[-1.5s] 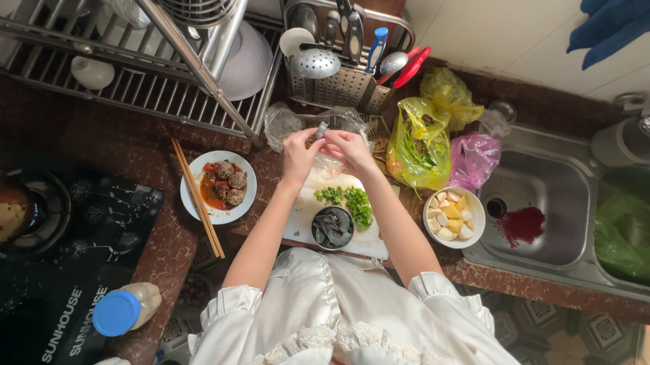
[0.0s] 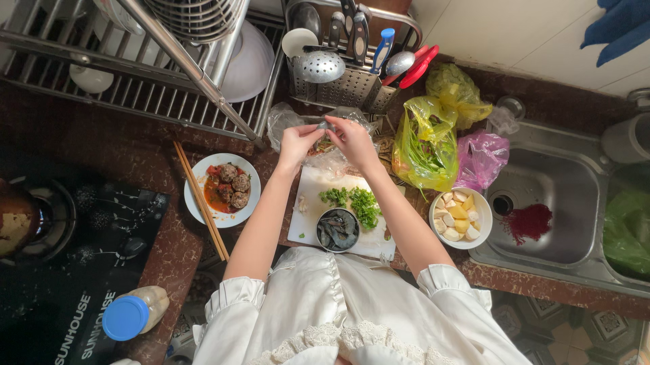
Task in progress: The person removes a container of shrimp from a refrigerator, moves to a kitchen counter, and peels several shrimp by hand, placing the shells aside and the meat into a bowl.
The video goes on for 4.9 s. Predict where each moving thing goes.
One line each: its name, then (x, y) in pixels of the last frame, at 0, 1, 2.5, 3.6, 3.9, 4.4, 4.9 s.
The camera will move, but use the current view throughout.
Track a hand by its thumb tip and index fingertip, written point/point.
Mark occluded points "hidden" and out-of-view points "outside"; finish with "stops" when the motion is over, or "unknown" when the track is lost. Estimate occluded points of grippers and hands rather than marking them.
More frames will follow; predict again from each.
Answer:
left hand: (322, 131)/(321, 126) (320, 125)/(318, 122) (324, 129)/(323, 126) (326, 121)/(327, 116) (335, 126)/(322, 122) (322, 124)/(318, 119) (322, 120)/(320, 112)
right hand: (328, 134)/(327, 118) (331, 127)/(330, 113) (333, 130)/(335, 128) (339, 123)/(329, 123) (334, 127)/(328, 127) (329, 122)/(327, 124) (329, 121)/(328, 122)

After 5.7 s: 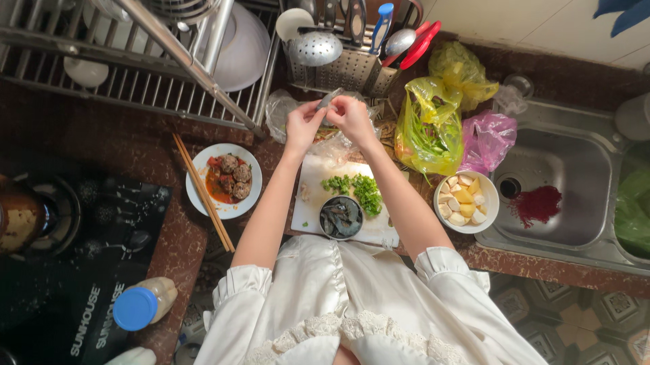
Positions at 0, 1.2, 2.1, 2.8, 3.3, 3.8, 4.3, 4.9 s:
raw grey shrimp: (326, 102) (310, 123) (320, 118) (323, 110) (322, 108) (327, 111) (326, 113) (320, 114)
left hand: (324, 110)/(324, 101) (310, 114)/(305, 110) (323, 118)/(324, 113) (324, 111)/(325, 108) (323, 110)/(323, 109) (325, 113)/(325, 106) (323, 115)/(322, 109) (316, 118)/(316, 115)
right hand: (329, 111)/(332, 108) (338, 120)/(340, 115) (329, 120)/(326, 111) (327, 112)/(327, 104) (330, 115)/(327, 105) (332, 107)/(334, 104) (337, 100)/(342, 102) (341, 95)/(341, 99)

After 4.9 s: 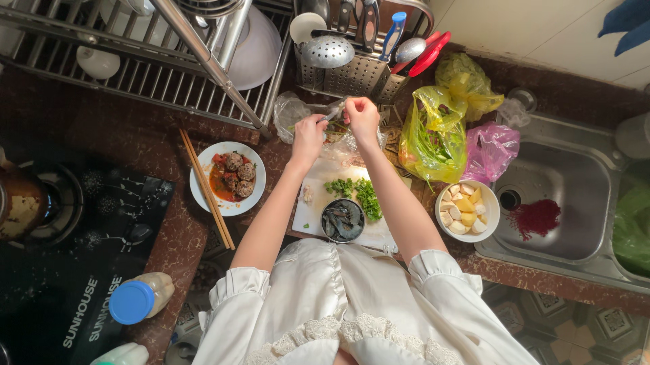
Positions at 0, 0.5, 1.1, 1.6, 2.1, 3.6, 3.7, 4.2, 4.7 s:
raw grey shrimp: (327, 118) (314, 121) (319, 150) (331, 198) (339, 207) hidden hidden hidden hidden
raw grey shrimp: hidden hidden hidden hidden (351, 212) (325, 113) (326, 112) (330, 110) (331, 106)
left hand: (324, 122)/(324, 118) (308, 117)/(312, 113) (313, 150)/(318, 143) (328, 205)/(331, 195) (335, 211)/(337, 203) (330, 122)/(326, 111) (331, 122)/(328, 113) (331, 120)/(333, 111) (329, 116)/(329, 109)
right hand: (349, 100)/(348, 104) (341, 128)/(334, 114) (358, 166)/(352, 156) (356, 218)/(353, 207) (359, 215)/(348, 205) (328, 117)/(334, 113) (329, 116)/(335, 112) (339, 109)/(339, 110) (339, 107)/(339, 98)

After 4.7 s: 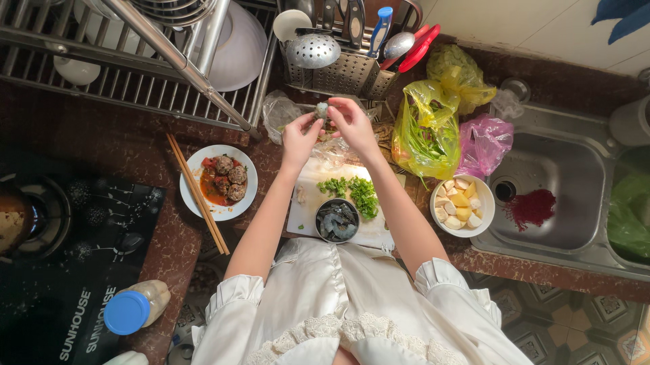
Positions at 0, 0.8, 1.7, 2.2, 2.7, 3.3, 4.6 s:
raw grey shrimp: (322, 111) (327, 116) (318, 124) (302, 116) (312, 122) (323, 121) (324, 122)
left hand: (321, 121)/(320, 113) (329, 131)/(320, 121) (310, 123)/(314, 122) (301, 123)/(303, 118) (311, 124)/(310, 122) (322, 120)/(323, 123) (321, 112)/(314, 114)
right hand: (330, 111)/(330, 102) (339, 112)/(333, 116) (337, 120)/(336, 124) (332, 127)/(332, 113) (320, 128)/(318, 117) (327, 125)/(327, 118) (330, 118)/(326, 117)

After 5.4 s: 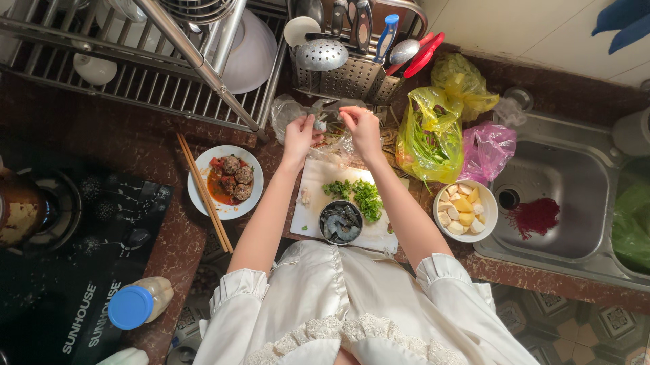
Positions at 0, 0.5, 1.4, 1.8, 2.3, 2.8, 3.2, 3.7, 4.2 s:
raw grey shrimp: (319, 123) (317, 121) (323, 122) (327, 122) (319, 116) (322, 119) (306, 114) (319, 123) (328, 115)
left hand: (311, 116)/(318, 120) (312, 120)/(313, 119) (327, 127)/(331, 122) (329, 129)/(332, 122) (319, 125)/(309, 111) (314, 120)/(322, 121) (300, 116)/(308, 116) (312, 126)/(313, 121) (323, 122)/(320, 109)
right hand: (341, 115)/(342, 108) (336, 126)/(339, 113) (332, 127)/(330, 119) (335, 123)/(336, 115) (336, 115)/(332, 116) (334, 118)/(331, 119) (344, 117)/(343, 116) (330, 123)/(329, 106) (330, 122)/(326, 118)

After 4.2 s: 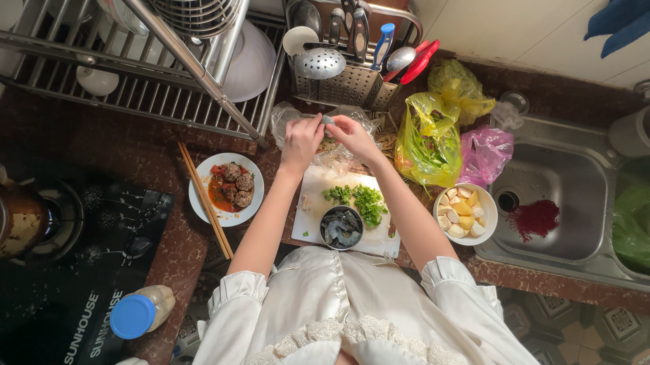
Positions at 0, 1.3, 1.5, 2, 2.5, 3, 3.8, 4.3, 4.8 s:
raw grey shrimp: (327, 121) (326, 126) (328, 124) (332, 114) (330, 118) (331, 120) (334, 118) (333, 126) (340, 130)
left hand: (322, 128)/(319, 115) (315, 120)/(322, 121) (316, 118)/(325, 120) (325, 123)/(322, 111) (327, 125)/(324, 113) (324, 121)/(324, 115) (331, 120)/(329, 113) (326, 115)/(327, 114) (311, 109)/(311, 112)
right hand: (329, 127)/(325, 124) (333, 128)/(331, 119) (336, 125)/(334, 117) (337, 121)/(332, 118) (334, 121)/(329, 118) (332, 123)/(326, 120) (337, 121)/(338, 115) (333, 134)/(336, 123) (346, 136)/(345, 129)

